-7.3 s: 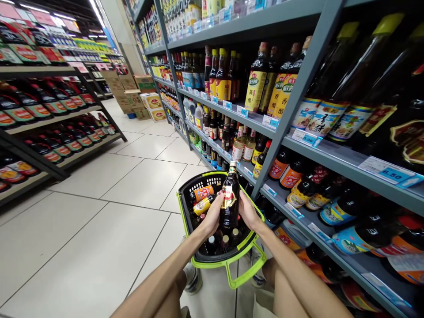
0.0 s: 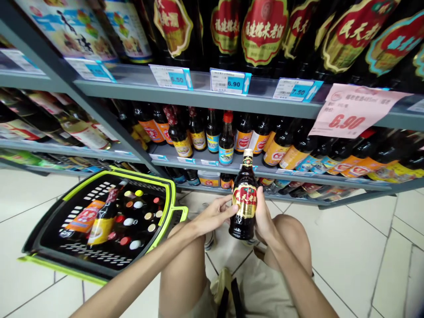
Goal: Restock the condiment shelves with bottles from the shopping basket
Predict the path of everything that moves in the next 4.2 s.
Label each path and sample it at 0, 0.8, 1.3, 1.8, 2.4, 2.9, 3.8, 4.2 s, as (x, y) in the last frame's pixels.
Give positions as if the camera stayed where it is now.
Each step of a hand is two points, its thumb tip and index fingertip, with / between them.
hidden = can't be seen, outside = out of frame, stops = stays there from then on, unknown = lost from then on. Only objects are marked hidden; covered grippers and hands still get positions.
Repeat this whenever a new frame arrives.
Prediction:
dark wine bottle with red and gold label: (244, 200) (231, 195) (234, 191) (236, 192) (239, 200) (248, 206) outside outside
left hand: (240, 208)/(245, 202) (227, 189)/(242, 204) (227, 191)/(235, 186) (228, 189)/(233, 193) (243, 216)/(239, 191) (251, 225)/(245, 189) outside (330, 27)/outside
right hand: (258, 187)/(239, 189) (241, 195)/(242, 175) (248, 188)/(242, 178) (248, 189)/(243, 179) (249, 192)/(251, 178) (276, 211)/(265, 194) unknown

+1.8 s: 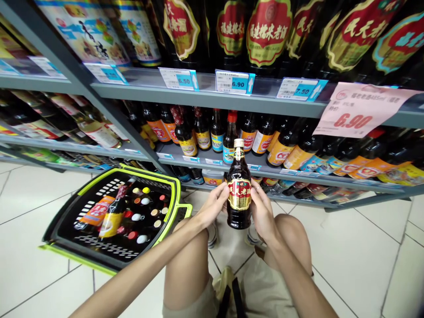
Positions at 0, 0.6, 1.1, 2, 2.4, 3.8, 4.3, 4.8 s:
dark wine bottle with red and gold label: (239, 190) (243, 198) (252, 204) hidden outside outside stops
left hand: (231, 186)/(236, 191) (247, 214)/(243, 190) (253, 222)/(249, 187) outside (335, 25)/outside (247, 66)/(247, 73) (285, 80)/(284, 83) (284, 75)/(281, 83)
right hand: (251, 187)/(247, 177) (252, 189)/(254, 176) (277, 206)/(267, 190) unknown

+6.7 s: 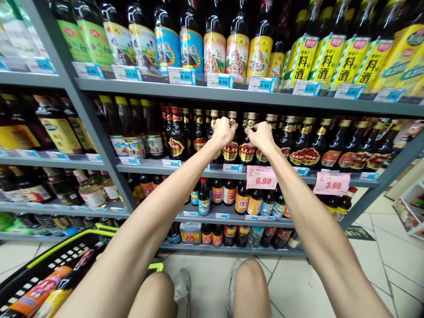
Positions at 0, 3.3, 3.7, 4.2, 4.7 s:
yellow-label sauce bottle with red patterned neck: (65, 284) (22, 287) (123, 248) (209, 249) (207, 242)
left hand: (237, 124)/(233, 130) (50, 279)/(33, 277) (109, 240)/(122, 236) (198, 238)/(215, 233) (201, 224)/(214, 235)

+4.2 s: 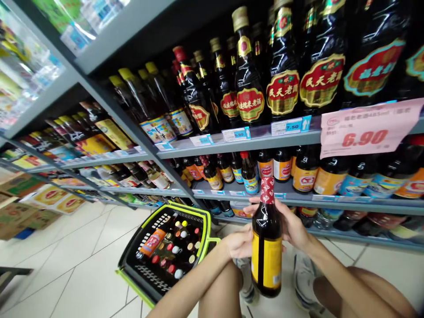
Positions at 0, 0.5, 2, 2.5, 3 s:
yellow-label sauce bottle with red patterned neck: (267, 243) (264, 230) (244, 232) stops
left hand: (250, 235)/(272, 224) (251, 212)/(271, 224) (234, 211)/(258, 238) (235, 212)/(258, 238) (234, 210)/(260, 231)
right hand: (273, 198)/(251, 204) (271, 185)/(259, 194) (245, 190)/(241, 197) (245, 188)/(238, 199) (245, 189)/(236, 198)

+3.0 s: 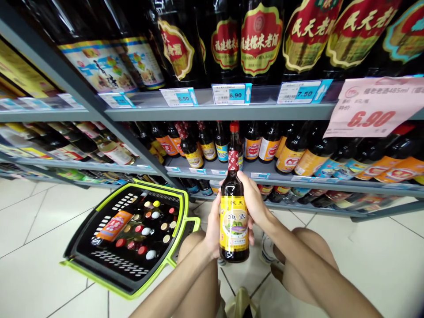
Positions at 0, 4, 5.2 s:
yellow-label sauce bottle with red patterned neck: (234, 213) (235, 214) (201, 155)
left hand: (221, 191)/(251, 213) (229, 219)/(238, 202) (205, 162)/(200, 154)
right hand: (238, 168)/(225, 177) (228, 178)/(225, 174) (194, 145)/(200, 143)

